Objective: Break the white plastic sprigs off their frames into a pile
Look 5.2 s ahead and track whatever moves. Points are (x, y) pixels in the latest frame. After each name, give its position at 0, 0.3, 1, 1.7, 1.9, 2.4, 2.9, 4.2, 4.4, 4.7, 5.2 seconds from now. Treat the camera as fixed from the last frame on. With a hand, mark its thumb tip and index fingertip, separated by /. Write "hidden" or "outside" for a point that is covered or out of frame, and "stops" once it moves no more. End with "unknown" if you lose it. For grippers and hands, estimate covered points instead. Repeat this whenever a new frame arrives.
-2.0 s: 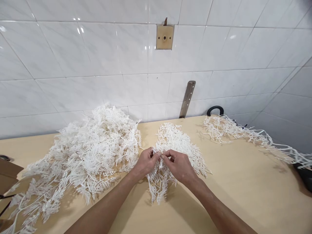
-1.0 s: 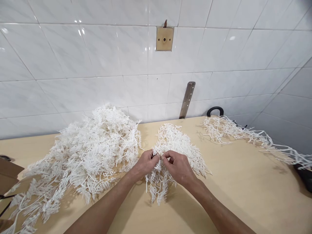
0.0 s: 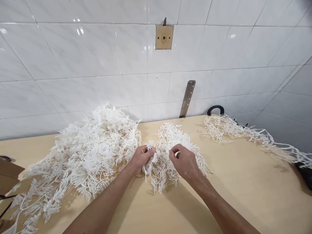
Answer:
white plastic frame with sprigs: (155, 168) (157, 169) (158, 172) (159, 175) (158, 168) (156, 168) (156, 170) (158, 173) (156, 174) stops
left hand: (158, 148)/(149, 156) (160, 150)/(155, 158) (164, 151)/(156, 158) (163, 155)/(159, 160) (161, 151)/(154, 157) (160, 148)/(153, 155) (159, 148)/(154, 154) (163, 154)/(161, 159) (164, 157)/(157, 162) (165, 159)/(156, 162) (165, 161)/(160, 162)
right hand: (171, 154)/(172, 157) (169, 152)/(168, 153) (165, 156)/(163, 160) (165, 161)/(166, 164) (169, 157)/(170, 160) (172, 150)/(173, 153) (162, 159)/(162, 158) (163, 156)/(166, 160) stops

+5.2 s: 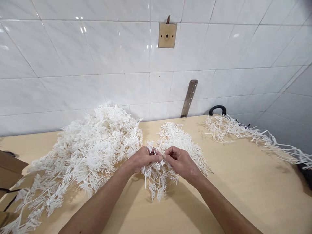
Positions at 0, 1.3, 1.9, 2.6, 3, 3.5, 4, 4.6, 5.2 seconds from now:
left hand: (166, 159)/(161, 160) (165, 163)/(157, 164) (166, 157)/(160, 161) (165, 158)/(159, 162) (167, 156)/(159, 161) (163, 152)/(160, 157) (163, 153)/(156, 160) (163, 154)/(160, 159) (158, 152)/(156, 158)
right hand: (164, 155)/(167, 159) (166, 159)/(165, 163) (166, 154)/(165, 157) (167, 156)/(165, 159) (173, 150)/(172, 152) (164, 154)/(163, 158) (164, 155)/(163, 158) (166, 155)/(164, 158) (172, 152)/(171, 154)

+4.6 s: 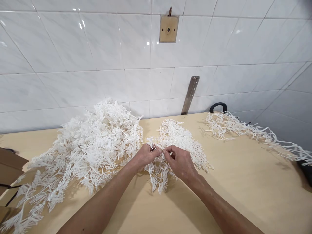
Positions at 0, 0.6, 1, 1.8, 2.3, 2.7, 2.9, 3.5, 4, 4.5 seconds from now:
right hand: (166, 151)/(164, 155) (172, 149)/(171, 151) (166, 149)/(163, 150) (163, 153)/(166, 158) (163, 152)/(168, 159) (163, 152)/(167, 158) (163, 152)/(167, 158) (167, 155)/(165, 157) (166, 155)/(165, 158) (171, 147)/(172, 148)

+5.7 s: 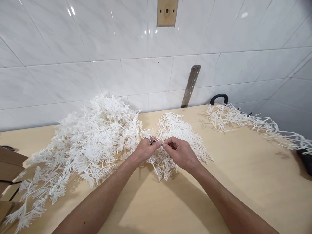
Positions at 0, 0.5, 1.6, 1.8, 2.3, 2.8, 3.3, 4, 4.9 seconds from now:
left hand: (166, 142)/(155, 149) (162, 139)/(153, 147) (161, 143)/(152, 148) (156, 135)/(150, 142) (159, 134)/(155, 142) (166, 141)/(155, 147) (166, 143)/(157, 147) (166, 144)/(156, 149) (165, 140)/(158, 147)
right hand: (165, 146)/(165, 148) (173, 140)/(174, 142) (164, 150)/(163, 154) (164, 147)/(164, 150) (166, 140)/(165, 142) (167, 138)/(168, 144) (165, 141)/(167, 144) (171, 140)/(170, 143) (165, 142)/(166, 146)

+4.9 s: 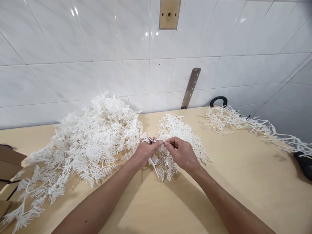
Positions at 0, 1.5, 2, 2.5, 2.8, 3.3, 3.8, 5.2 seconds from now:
right hand: (166, 143)/(166, 146) (162, 143)/(164, 148) (165, 145)/(165, 147) (168, 142)/(167, 147) (170, 143)/(169, 147) (170, 137)/(169, 141) (160, 143)/(163, 148) (161, 145)/(161, 148)

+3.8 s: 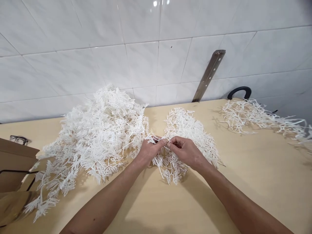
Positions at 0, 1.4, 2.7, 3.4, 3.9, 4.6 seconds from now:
left hand: (168, 139)/(163, 147) (169, 141)/(165, 147) (168, 139)/(161, 150) (175, 146)/(170, 155) (174, 144)/(167, 152) (171, 141)/(164, 143)
right hand: (168, 145)/(170, 149) (169, 146)/(169, 149) (166, 150)/(164, 153) (178, 141)/(175, 139) (173, 142)/(174, 148) (165, 149)/(166, 152)

